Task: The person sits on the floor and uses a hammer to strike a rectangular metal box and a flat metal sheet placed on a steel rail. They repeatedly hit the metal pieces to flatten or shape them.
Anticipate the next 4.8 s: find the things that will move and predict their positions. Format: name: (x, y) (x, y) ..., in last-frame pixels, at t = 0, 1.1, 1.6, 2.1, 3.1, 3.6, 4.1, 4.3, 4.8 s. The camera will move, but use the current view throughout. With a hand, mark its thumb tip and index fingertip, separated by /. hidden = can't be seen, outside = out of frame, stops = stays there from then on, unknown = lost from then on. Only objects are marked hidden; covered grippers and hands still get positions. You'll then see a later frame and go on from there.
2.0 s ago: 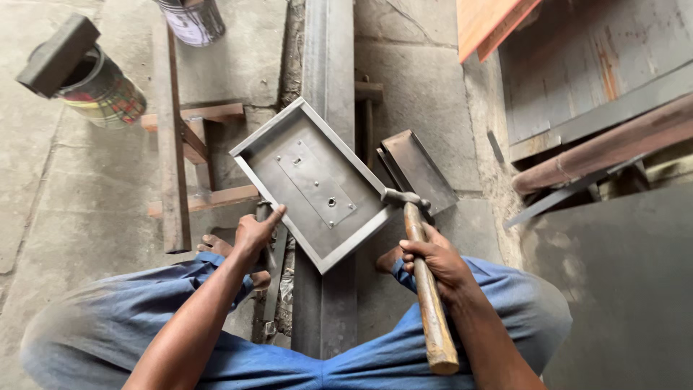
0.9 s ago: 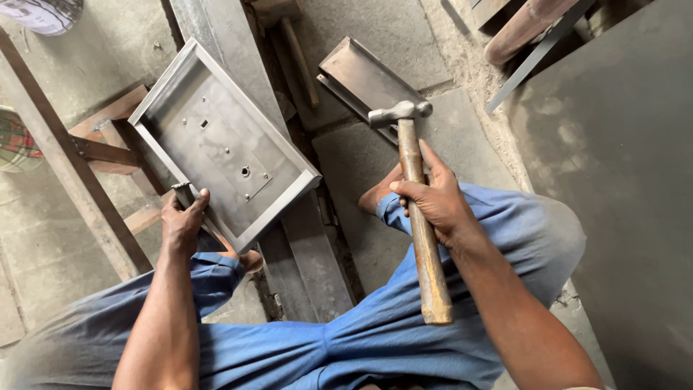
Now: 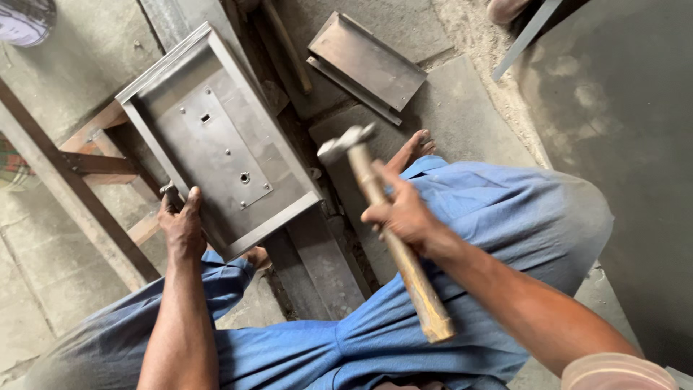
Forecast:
rectangular sheet-metal box: (220, 143) (221, 140) (223, 144) (225, 149) (211, 205) (159, 254) stops
wooden-handled ball-peen hammer: (392, 233) (399, 260) (397, 257) (392, 248) (385, 256) (371, 247) (298, 241) (140, 295) (40, 273)
wide-bladed steel chisel: (173, 203) (171, 193) (170, 195) (170, 199) (174, 239) (169, 253) (271, 220) (276, 210) (270, 225)
left hand: (196, 190)/(185, 181) (192, 182)/(177, 174) (191, 186)/(179, 175) (189, 188)/(176, 175) (181, 234)/(164, 222) (170, 237)/(164, 228) (280, 220)/(279, 220) (286, 210)/(284, 213) (275, 219)/(276, 211)
right hand: (367, 219)/(377, 163) (369, 244)/(371, 198) (366, 240)/(370, 191) (366, 229)/(374, 180) (342, 250)/(336, 198) (322, 222)/(324, 209) (260, 250)/(241, 196) (181, 307)/(97, 286) (100, 298)/(2, 255)

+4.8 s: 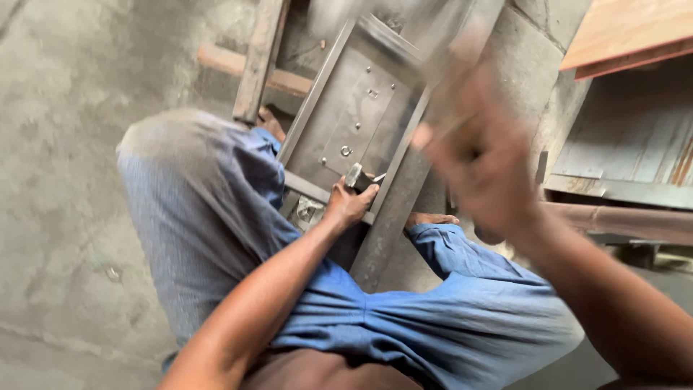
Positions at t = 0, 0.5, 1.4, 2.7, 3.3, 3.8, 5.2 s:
wooden-handled ball-peen hammer: (444, 92) (417, 97) (471, 43) (423, 17) (430, 139) (434, 159) (464, 119)
wide-bladed steel chisel: (361, 181) (368, 159) (394, 108) (373, 137) (359, 154) (351, 176) (368, 150)
left hand: (377, 185)/(371, 178) (385, 169)/(378, 167) (410, 115)/(397, 111) (390, 144)/(382, 147) (375, 164)/(361, 163) (371, 179)/(360, 183) (384, 163)/(370, 173)
right hand: (430, 142)/(451, 59) (405, 145)/(397, 92) (459, 39)/outside (440, 46)/outside (408, 123)/(355, 81) (412, 152)/(356, 104) (422, 109)/(370, 67)

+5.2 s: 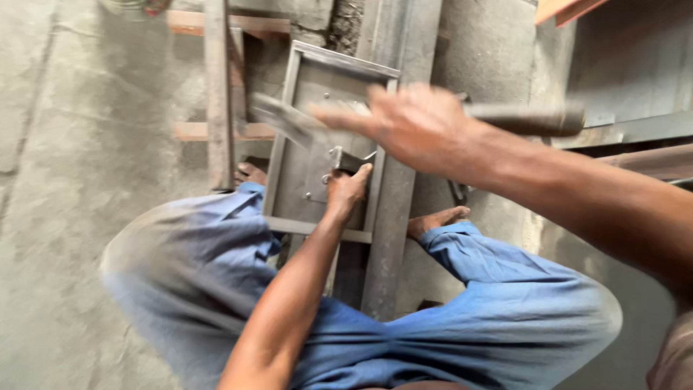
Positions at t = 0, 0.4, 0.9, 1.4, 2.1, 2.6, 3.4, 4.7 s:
rectangular sheet-metal box: (330, 144) (330, 144) (330, 144) (330, 144) (330, 144) (330, 144) (329, 110) (329, 143)
wooden-handled ball-peen hammer: (412, 119) (430, 98) (431, 71) (458, 258) (406, 270) (421, 239) (406, 123) (394, 232)
wide-bladed steel chisel: (349, 161) (357, 135) (357, 108) (342, 144) (394, 188) (395, 173) stops
left hand: (367, 169)/(358, 182) (375, 134)/(360, 137) (376, 105)/(370, 108) (364, 147)/(342, 151) (412, 204)/(409, 201) (279, 114)/(241, 97) (333, 117)/(321, 106) (336, 86)/(330, 85)
right hand: (372, 121)/(311, 103) (389, 91)/(333, 87) (397, 66)/(343, 53) (439, 231)/(461, 191) (388, 250)/(395, 225) (410, 224)/(434, 200) (393, 137)/(416, 98) (398, 249)/(386, 209)

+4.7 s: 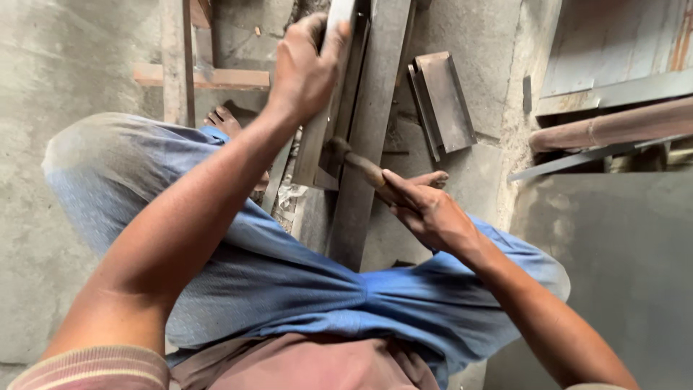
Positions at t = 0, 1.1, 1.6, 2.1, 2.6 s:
rectangular sheet-metal box: (334, 92) (261, 30) (255, 46) outside (255, 45)
wooden-handled ball-peen hammer: (395, 195) (419, 257) (412, 258) (410, 261) (414, 255)
left hand: (345, 24)/(339, 25) (265, 67)/(272, 74) (290, 114)/(258, 81) (330, 11)/outside (324, 90)/(319, 8)
right hand: (397, 213)/(389, 170) (390, 228)/(392, 200) (383, 228)/(396, 198) (383, 230)/(396, 197) (388, 225)/(385, 203)

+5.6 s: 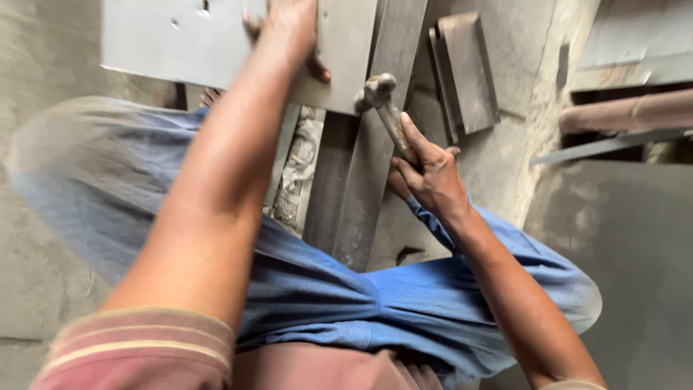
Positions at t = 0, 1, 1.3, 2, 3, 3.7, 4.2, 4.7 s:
rectangular sheet-metal box: hidden outside outside outside (252, 1) outside (232, 17) (212, 35)
wooden-handled ball-peen hammer: (409, 152) (404, 165) (402, 175) (418, 145) (421, 71) (416, 88) (421, 136) (399, 139)
right hand: (396, 162)/(407, 113) (393, 159)/(428, 122) (395, 161)/(427, 124) (411, 106)/(439, 70) (424, 6)/outside (423, 28)/(444, 7) (408, 123)/(426, 79) (390, 139)/(393, 93)

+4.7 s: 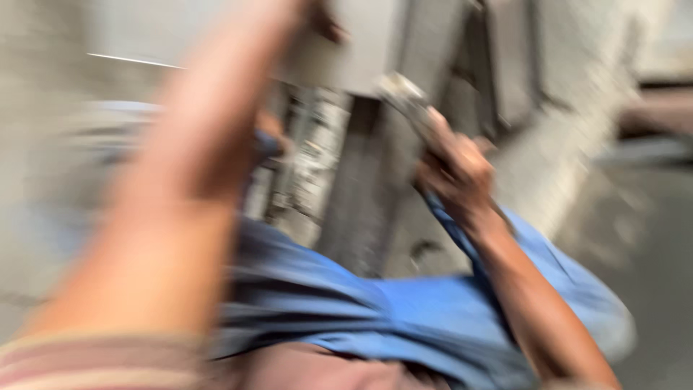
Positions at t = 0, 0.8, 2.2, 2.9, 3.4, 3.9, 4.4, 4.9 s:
rectangular sheet-metal box: (249, 27) outside outside outside outside outside (317, 14) (317, 14)
wooden-handled ball-peen hammer: (439, 146) (464, 202) (447, 246) (453, 264) (436, 252) stops
wide-bladed steel chisel: hidden hidden hidden (493, 127) (493, 127) (497, 100) (661, 15) (350, 12)
left hand: (386, 58)/outside (400, 57)/outside outside (433, 98)/(420, 52) (450, 50)/(425, 45) (464, 50)/(443, 51) (520, 74)/outside (403, 26)/(382, 22)
right hand: (427, 159)/(438, 113) (440, 214)/(463, 179) (436, 195)/(461, 170) (458, 201)/(463, 193) (478, 120)/(492, 118) (464, 108)/(474, 108) (542, 28)/outside (447, 220)/(449, 201)

